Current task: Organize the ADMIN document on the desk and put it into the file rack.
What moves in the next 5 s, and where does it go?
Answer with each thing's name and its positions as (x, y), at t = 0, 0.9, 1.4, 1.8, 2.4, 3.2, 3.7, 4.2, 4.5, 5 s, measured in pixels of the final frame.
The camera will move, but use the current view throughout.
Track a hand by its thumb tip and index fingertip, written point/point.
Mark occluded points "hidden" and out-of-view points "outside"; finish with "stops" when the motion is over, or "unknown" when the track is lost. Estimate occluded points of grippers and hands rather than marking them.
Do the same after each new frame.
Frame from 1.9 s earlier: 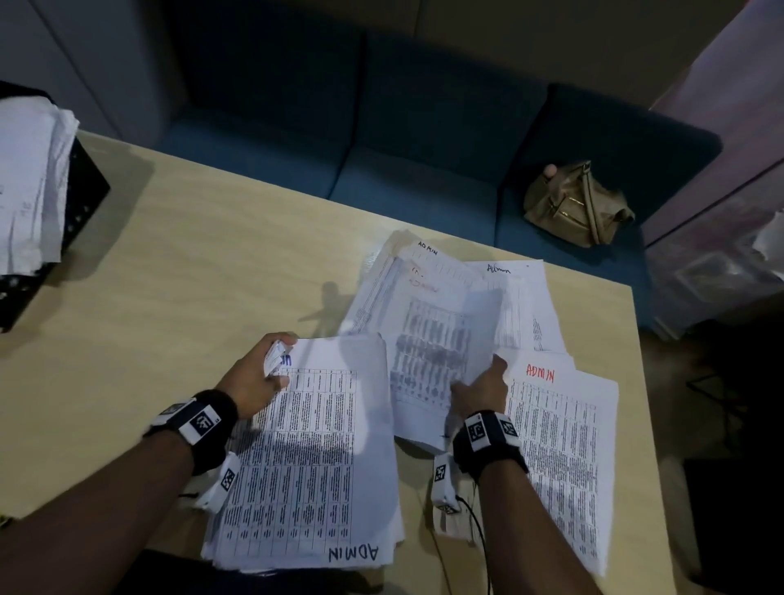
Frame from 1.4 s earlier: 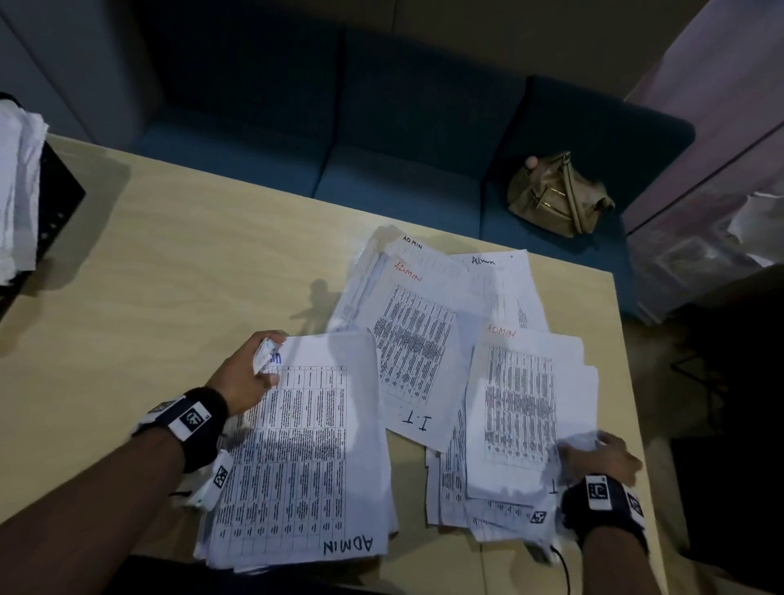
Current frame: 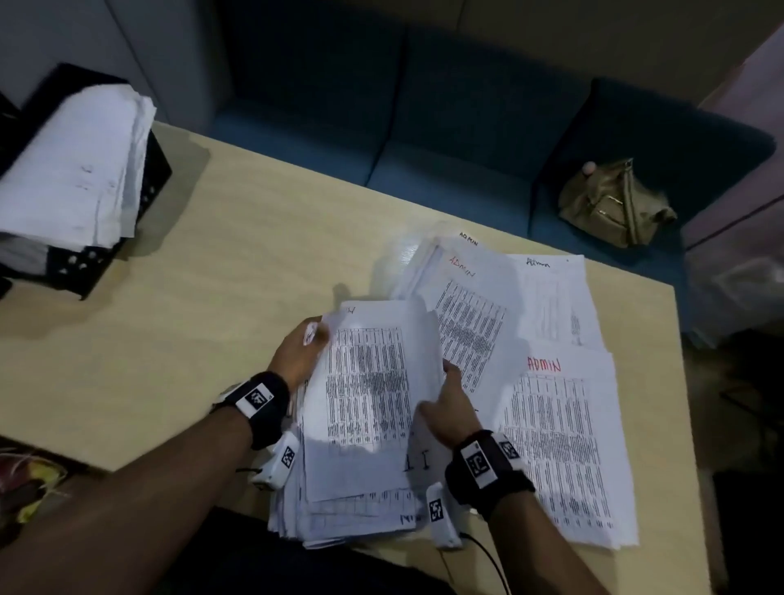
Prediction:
thick stack of ADMIN papers: (349, 454) (368, 452) (377, 450) (374, 446) (351, 440) (371, 438) (377, 435) (382, 436) (381, 437) (364, 415)
printed sheets marked ADMIN and I.T: (468, 321) (468, 321) (449, 302) (446, 291) (443, 354) (382, 429) hidden hidden hidden hidden
bundle of sheets with red ADMIN heading: (564, 442) (564, 442) (564, 442) (564, 442) (564, 442) (564, 442) (536, 419) (524, 429) (548, 391) (500, 332)
left hand: (327, 320)/(329, 316) (362, 365)/(368, 343) (353, 358)/(369, 332) (350, 356)/(365, 330) (338, 326)/(343, 320) (369, 346)/(376, 300) (354, 356)/(368, 333) (354, 359)/(372, 334) (353, 357)/(367, 330) (339, 333)/(332, 296)
right hand: (424, 405)/(441, 363) (431, 342)/(434, 339) (469, 350)/(514, 339) (477, 327)/(487, 320) (479, 362)/(494, 349) (387, 337)/(404, 308) (551, 377)/(580, 368) (583, 416)/(595, 408) (630, 374)/(624, 372) (578, 328)/(569, 344)

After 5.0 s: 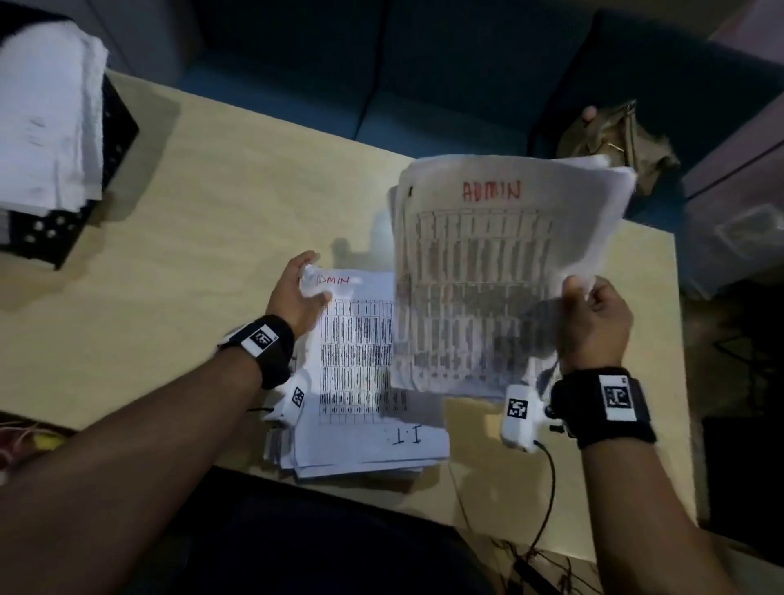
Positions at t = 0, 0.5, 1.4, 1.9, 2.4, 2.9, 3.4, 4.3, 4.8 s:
thick stack of ADMIN papers: (358, 374) (363, 372) (370, 397) (370, 394) (372, 392) (365, 394) (376, 407) (390, 399) (382, 375)
bundle of sheets with red ADMIN heading: (492, 280) (368, 362) hidden hidden hidden hidden hidden hidden hidden
printed sheets with red ADMIN heading: (496, 244) (496, 244) (516, 308) (499, 293) (511, 268) (400, 334) hidden hidden hidden
printed sheets with large red ADMIN heading: hidden hidden hidden hidden hidden (476, 252) (476, 252) (466, 259) (566, 225)
left hand: (328, 293)/(319, 255) (332, 304)/(330, 261) (338, 320)/(352, 294) (337, 320)/(350, 292) (335, 305)/(343, 284) (346, 302)/(340, 278) (367, 315)/(366, 275) (355, 322)/(369, 287) (342, 309)/(350, 268)
right hand: (575, 275)/(565, 292) (435, 337)/(456, 312) (529, 332)/(581, 320) (537, 291)/(544, 276) (549, 274)/(546, 306) (441, 303)/(482, 283) (383, 300)/(398, 266) (508, 293)/(513, 294) (593, 258)/(583, 271)

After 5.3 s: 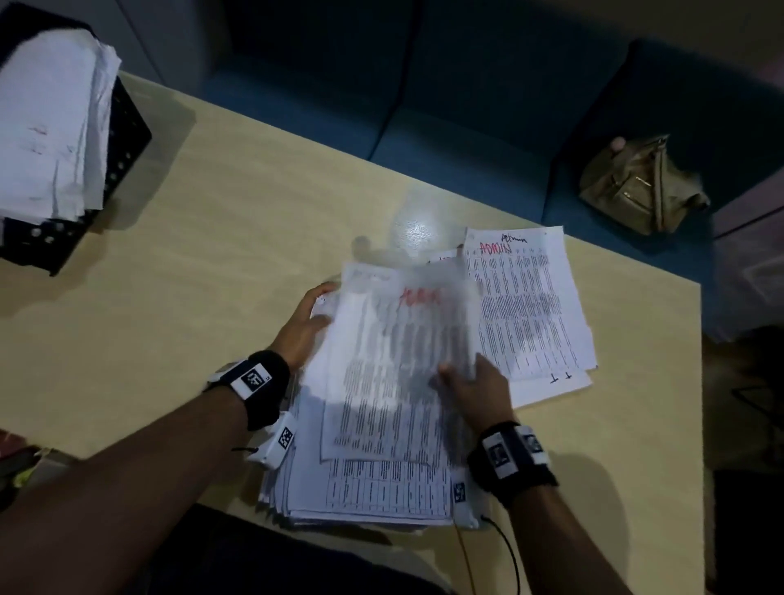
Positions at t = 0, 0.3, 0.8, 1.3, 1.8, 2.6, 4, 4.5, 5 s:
thick stack of ADMIN papers: (374, 423) (373, 425) (369, 454) (362, 427) (363, 425) (336, 434) (395, 407) (419, 263) (387, 288)
printed sheets with large red ADMIN heading: (398, 366) (383, 384) hidden hidden hidden hidden hidden hidden hidden
printed sheets with black and red Admin headings: (527, 313) (527, 313) (527, 313) (502, 350) (495, 368) (412, 364) hidden hidden hidden
left hand: (344, 316)/(343, 286) (355, 335)/(347, 289) (360, 352)/(377, 321) (330, 336)/(348, 308) (331, 335)/(349, 309) (335, 319)/(342, 305) (376, 330)/(362, 310) (378, 285)/(377, 230) (309, 292)/(324, 287)
right hand: (440, 363)/(454, 371) (429, 323)/(476, 293) (392, 329)/(392, 303) (507, 348)/(513, 345) (509, 381)/(547, 359) (468, 361)/(475, 356) (452, 326)/(482, 318) (448, 264)/(470, 250) (401, 300)/(425, 295)

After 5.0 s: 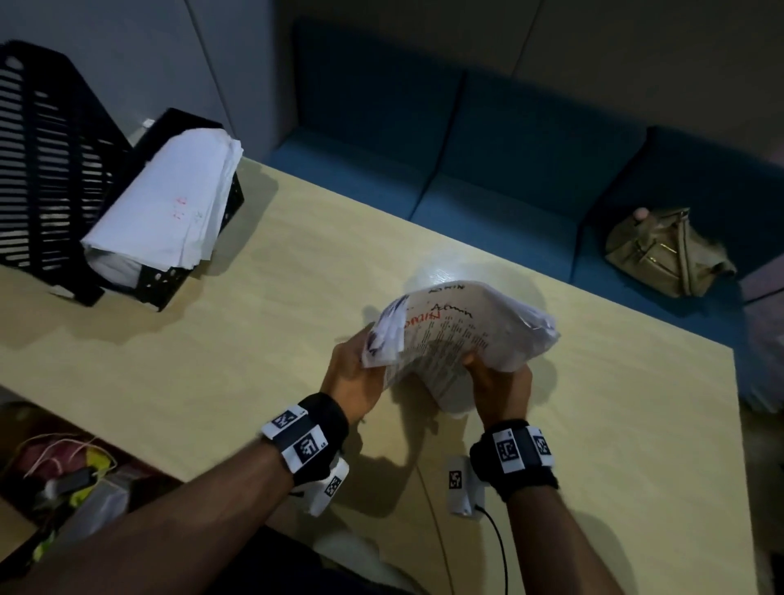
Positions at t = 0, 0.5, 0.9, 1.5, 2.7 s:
thick stack of ADMIN papers: (451, 337) (296, 271) outside outside (18, 132)
left hand: (388, 337)/(401, 334) (221, 284)/(233, 268) outside outside (23, 198)/(5, 179)
right hand: (461, 348)/(479, 345) (320, 257)/(348, 225) (16, 204)/(5, 118) outside (73, 241)/(50, 194)

